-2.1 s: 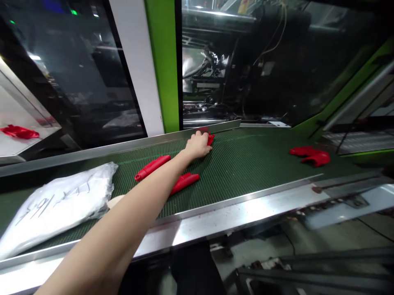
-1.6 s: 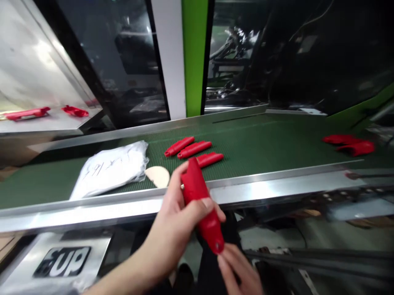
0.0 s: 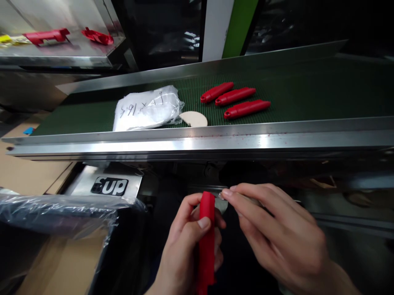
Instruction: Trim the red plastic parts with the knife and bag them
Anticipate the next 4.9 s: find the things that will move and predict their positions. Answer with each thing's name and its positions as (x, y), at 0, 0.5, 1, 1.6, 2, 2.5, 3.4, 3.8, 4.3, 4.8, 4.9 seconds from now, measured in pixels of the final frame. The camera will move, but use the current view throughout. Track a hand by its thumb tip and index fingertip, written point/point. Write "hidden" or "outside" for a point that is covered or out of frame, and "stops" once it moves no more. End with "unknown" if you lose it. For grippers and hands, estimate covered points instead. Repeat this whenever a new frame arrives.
red plastic part: (206, 241) (206, 241) (195, 221) (188, 212) (199, 229) (207, 231) (214, 238) (211, 250) (220, 259) (209, 251) (207, 253)
cream-handled knife: (231, 195) (232, 196) (230, 229) (243, 212) (247, 193) (262, 178) (261, 188) (268, 194) (280, 182) (271, 198) (277, 196)
left hand: (208, 214)/(212, 204) (200, 202)/(212, 202) (192, 187)/(203, 186) (193, 182)/(198, 177) (219, 209)/(210, 194) (224, 221)/(215, 204) (210, 228)/(234, 217) (204, 215)/(236, 227) (211, 228)/(251, 248) (207, 216)/(243, 235) (209, 216)/(249, 234)
right hand: (246, 212)/(226, 196) (245, 213)/(226, 199) (236, 239)/(212, 228) (253, 226)/(231, 215) (246, 205)/(226, 190) (260, 193)/(246, 175) (263, 202)/(248, 183) (257, 212)/(235, 205) (272, 202)/(257, 188) (261, 219)/(236, 211) (264, 213)/(240, 205)

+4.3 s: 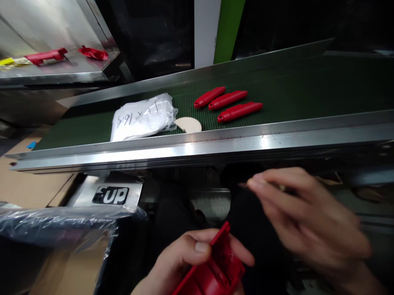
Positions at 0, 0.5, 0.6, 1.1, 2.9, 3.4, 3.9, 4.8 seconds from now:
red plastic part: (211, 270) (199, 262) (198, 264) (189, 213) hidden hidden (124, 208) (144, 224)
cream-handled knife: (271, 186) (265, 202) (270, 200) (230, 249) (279, 118) stops
small clear plastic bag: hidden hidden hidden hidden hidden hidden (141, 131) (166, 199)
left hand: (206, 236)/(247, 256) (202, 224)/(237, 243) (203, 224)/(243, 242) (181, 178)/(201, 172) unknown
right hand: (267, 206)/(248, 194) (256, 225)/(229, 218) (259, 218)/(233, 212) (231, 258)/(205, 255) (151, 127)/(154, 128) (150, 130)/(150, 130) (139, 128)/(150, 135) (173, 194)/(177, 199)

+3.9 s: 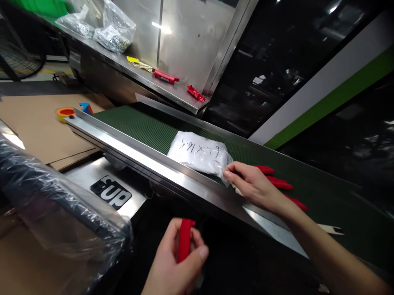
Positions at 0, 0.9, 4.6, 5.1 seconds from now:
red plastic part: (185, 242) (191, 273) hidden hidden
red plastic part: (293, 202) (293, 202) (293, 202) (286, 197)
small clear plastic bag: (224, 174) (222, 257) hidden hidden
left hand: (212, 233)/(199, 231) (217, 253)/(200, 248) unknown
right hand: (227, 173)/(228, 181) (234, 257)/(235, 265) (275, 229)/(273, 221) (300, 202)/(295, 194)

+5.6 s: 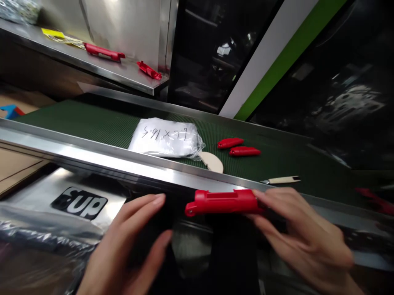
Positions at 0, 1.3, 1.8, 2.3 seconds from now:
red plastic part: (224, 202) (132, 274) (130, 263) (129, 253)
left hand: (168, 239)/(165, 202) (158, 269)/(159, 250) unknown
right hand: (257, 212)/(253, 193) (188, 164)/(182, 157) (178, 150)/(178, 153) (181, 148)/(178, 149)

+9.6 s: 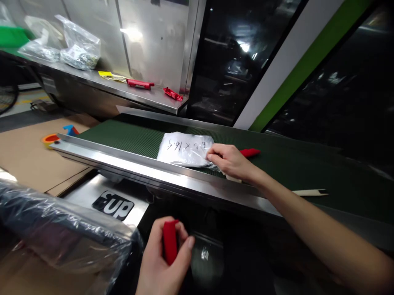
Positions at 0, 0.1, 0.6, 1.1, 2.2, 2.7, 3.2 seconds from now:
red plastic part: hidden (179, 232) (203, 233) (245, 253) (261, 288) (247, 272) (235, 260)
small clear plastic bag: (206, 156) (219, 159) (236, 217) hidden (246, 236) (237, 233) (217, 238)
right hand: (209, 157)/(210, 163) (212, 180)/(212, 189) (240, 237)/(238, 238) (283, 267)/(274, 264) outside outside (257, 289)/(254, 279)

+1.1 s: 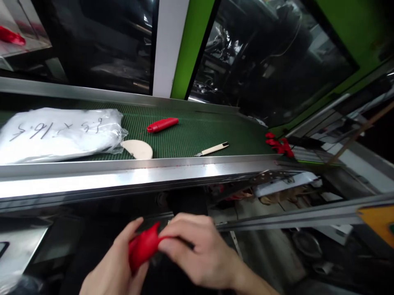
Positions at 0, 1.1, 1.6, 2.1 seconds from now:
red plastic part: (145, 246) (154, 278) (146, 267) (141, 257)
small clear plastic bag: hidden (154, 223) (140, 227) (124, 241)
left hand: (141, 243)/(134, 220) (124, 240)/(131, 243) (125, 249)/(133, 254) (128, 279)/(133, 279)
right hand: (167, 248)/(162, 248) outside (181, 292)/(157, 292) (161, 274)/(157, 267)

